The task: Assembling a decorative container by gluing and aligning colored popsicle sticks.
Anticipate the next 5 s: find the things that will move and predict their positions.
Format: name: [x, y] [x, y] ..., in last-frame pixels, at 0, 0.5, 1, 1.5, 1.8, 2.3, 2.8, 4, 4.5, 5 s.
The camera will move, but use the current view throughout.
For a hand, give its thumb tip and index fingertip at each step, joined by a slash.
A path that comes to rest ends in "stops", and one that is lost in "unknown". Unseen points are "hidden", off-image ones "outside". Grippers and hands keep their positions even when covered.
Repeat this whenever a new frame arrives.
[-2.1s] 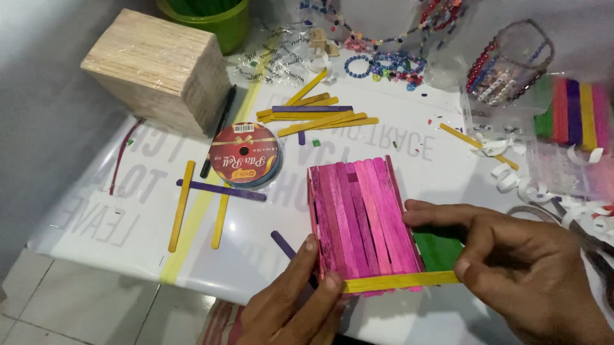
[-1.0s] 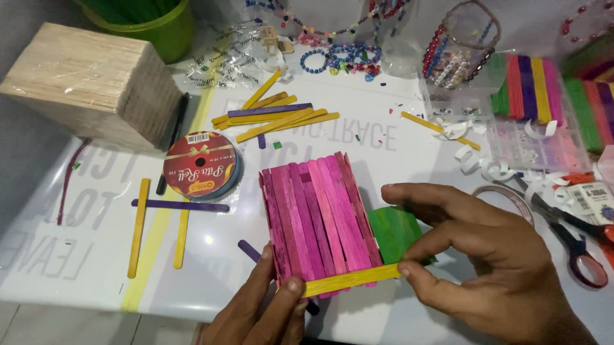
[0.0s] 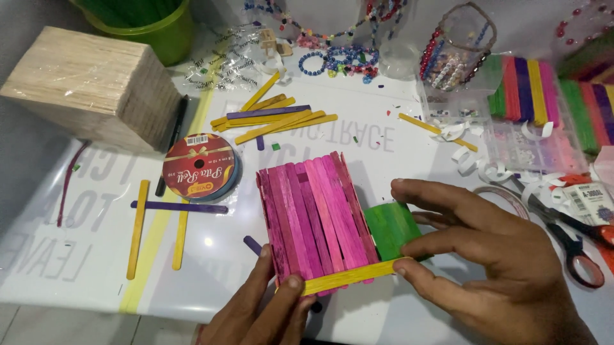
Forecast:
pink, purple and green popsicle stick container: [328, 226] [329, 225] [332, 222] [343, 218] [343, 215] [346, 219] [348, 215] [348, 218] [360, 216] [367, 215]
yellow popsicle stick: [349, 277] [350, 276] [355, 273] [376, 266] [381, 262] [389, 268] [339, 272] [361, 269] [365, 268] [360, 268]
left hand: [305, 293]/[298, 278] [310, 299]/[300, 273] [316, 299]/[302, 276] [354, 273]/[369, 260] [366, 264]/[372, 258] [371, 271]/[383, 259] [385, 262]/[397, 253] [338, 274]/[327, 253] [336, 280]/[341, 260] [338, 282]/[347, 258]
right hand: [400, 265]/[405, 253] [399, 262]/[408, 190] [400, 270]/[413, 261] [404, 267]/[403, 264] [417, 273]/[407, 261] [427, 273]/[407, 257] [420, 268]/[407, 250] [391, 261]/[386, 253] [408, 270]/[383, 252] [398, 287]/[372, 273]

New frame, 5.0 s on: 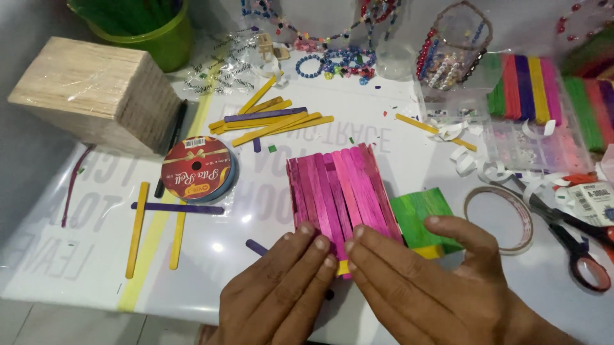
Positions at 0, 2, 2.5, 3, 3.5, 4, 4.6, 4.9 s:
pink, purple and green popsicle stick container: [353, 213] [354, 214] [351, 212] [349, 213] [368, 211] [379, 212] [385, 217] [381, 216]
yellow popsicle stick: [345, 266] [363, 266] [364, 261] [367, 264] [365, 268] [356, 274] [359, 281] [357, 280]
left hand: [324, 280]/[333, 257] [349, 285]/[318, 256] [348, 277]/[329, 264] [348, 286]/[334, 271] [370, 313]/[314, 244] [359, 285]/[333, 256] [367, 287]/[322, 252] [363, 280]/[339, 261]
right hand: [382, 285]/[358, 271] [404, 257]/[393, 249] [436, 255]/[396, 243] [411, 271]/[394, 237] [399, 270]/[381, 257] [385, 274]/[370, 269] [391, 285]/[372, 285] [388, 279]/[369, 282]

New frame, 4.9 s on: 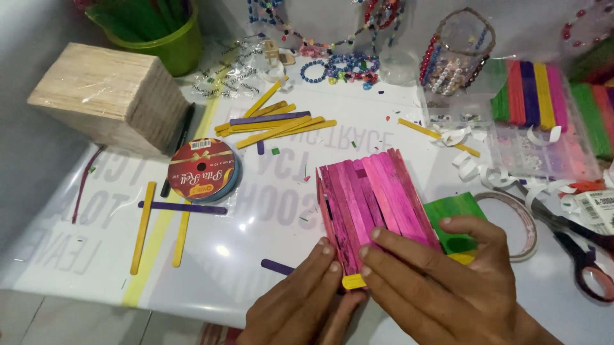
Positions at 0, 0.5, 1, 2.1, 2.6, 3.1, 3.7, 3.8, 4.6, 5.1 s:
pink, purple and green popsicle stick container: [382, 218] [395, 222] [407, 257] [417, 264] [418, 261] [414, 258] [413, 256] [417, 255] [419, 252] [420, 258]
yellow popsicle stick: [357, 281] [347, 262] [372, 282] [360, 271] [362, 271] [360, 266] [359, 261] [362, 259] [363, 256] [364, 262]
left hand: [363, 282]/[339, 261] [343, 277]/[354, 261] [327, 224]/[338, 220] [345, 209]/[356, 207] [353, 213]/[357, 200] [358, 206]/[350, 176] [366, 205]/[357, 166] [369, 203]/[361, 162] [378, 205]/[369, 164] [375, 206]/[374, 178]
right hand: [387, 280]/[368, 283] [387, 265]/[369, 267] [435, 190]/[426, 150] [404, 191]/[388, 183] [415, 261]/[378, 191] [406, 248]/[375, 194] [399, 232]/[370, 192] [403, 229]/[374, 189] [414, 215]/[390, 167] [440, 207]/[413, 167]

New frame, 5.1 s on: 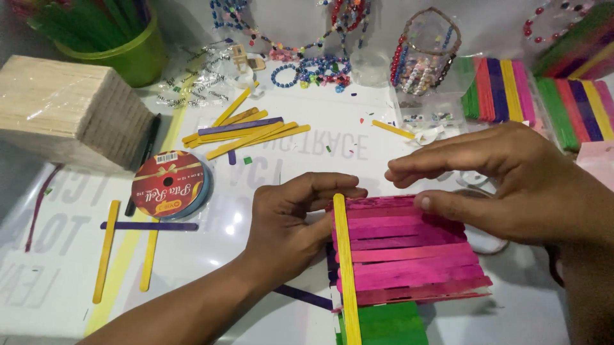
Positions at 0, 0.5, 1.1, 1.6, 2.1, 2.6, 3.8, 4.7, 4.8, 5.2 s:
pink, purple and green popsicle stick container: [403, 263] [395, 257] [397, 257] [405, 257] [400, 258] [406, 223] [380, 189] [380, 197] stops
yellow popsicle stick: [346, 270] [345, 275] [350, 271] [357, 274] [337, 264] [341, 227] [331, 208] [322, 208] [321, 210] [322, 223]
left hand: [355, 210]/[352, 182] [342, 208]/[352, 195] [344, 206]/[353, 184] [340, 218]/[358, 200] [336, 231]/[353, 185] [338, 200]/[348, 152] [317, 173]/[333, 156] [315, 166]/[337, 148] [312, 170]/[337, 137] [317, 286]/[292, 110]
right hand: [421, 208]/[391, 169] [395, 223]/[384, 180] unknown

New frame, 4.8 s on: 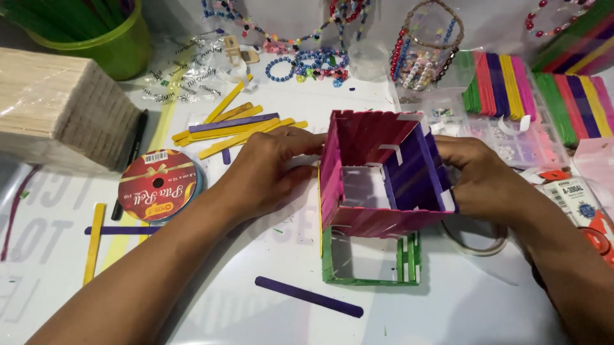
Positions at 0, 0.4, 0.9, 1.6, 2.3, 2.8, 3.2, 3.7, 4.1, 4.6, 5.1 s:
pink, purple and green popsicle stick container: [381, 196] [381, 195] [368, 196] [385, 188] [393, 188] [387, 189] [373, 192] [374, 213] [370, 214] [370, 217] [377, 209]
yellow popsicle stick: [320, 211] [321, 224] [316, 217] [308, 208] [317, 215] [313, 216] [312, 217] [312, 219] stops
left hand: [310, 169]/[336, 134] [320, 293]/[291, 107] [334, 289]/[312, 121] [286, 174]/[314, 123] [302, 167]/[316, 144] [299, 162]/[307, 159] [300, 163]/[310, 162] [303, 165]/[314, 163] [306, 166]/[315, 165] [309, 168]/[317, 166] [309, 163]/[317, 161]
right hand: [408, 209]/[401, 177] [418, 240]/[392, 173] [399, 238]/[385, 172] [453, 245]/[437, 143] [432, 229]/[441, 168] [446, 230]/[432, 153] [404, 151]/[377, 77] [354, 135]/[320, 122] [330, 146]/[303, 115] [334, 150]/[279, 117] [379, 162]/[317, 22]

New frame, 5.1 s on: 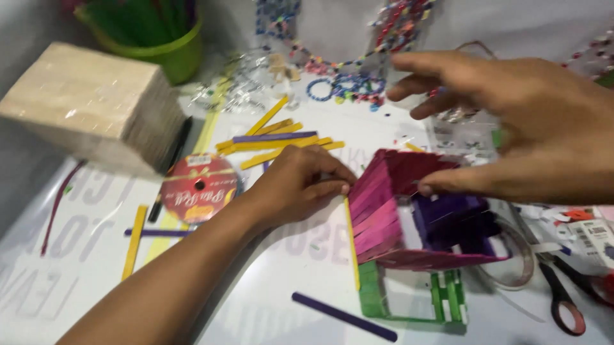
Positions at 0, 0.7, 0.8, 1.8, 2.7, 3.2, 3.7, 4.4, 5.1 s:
pink, purple and green popsicle stick container: [414, 235] [397, 235] [396, 235] [408, 244] [424, 246] [421, 251] [406, 248] [406, 261] [391, 251]
left hand: [351, 184]/[358, 182] [353, 181]/[361, 181] [353, 179]/[360, 183] [355, 191]/[359, 185] [381, 147]/[393, 112] [449, 219]/[481, 90] [357, 341]/[322, 157] [365, 165]/[385, 152] [389, 167]/[423, 195]
right hand: [431, 192]/[387, 57] [444, 208]/[408, 140] [444, 204]/[413, 139] [427, 196]/[410, 130] [484, 169]/[459, 112] [450, 210]/[398, 190] [448, 219]/[401, 154] [432, 277]/[417, 225] [479, 249]/[440, 243]

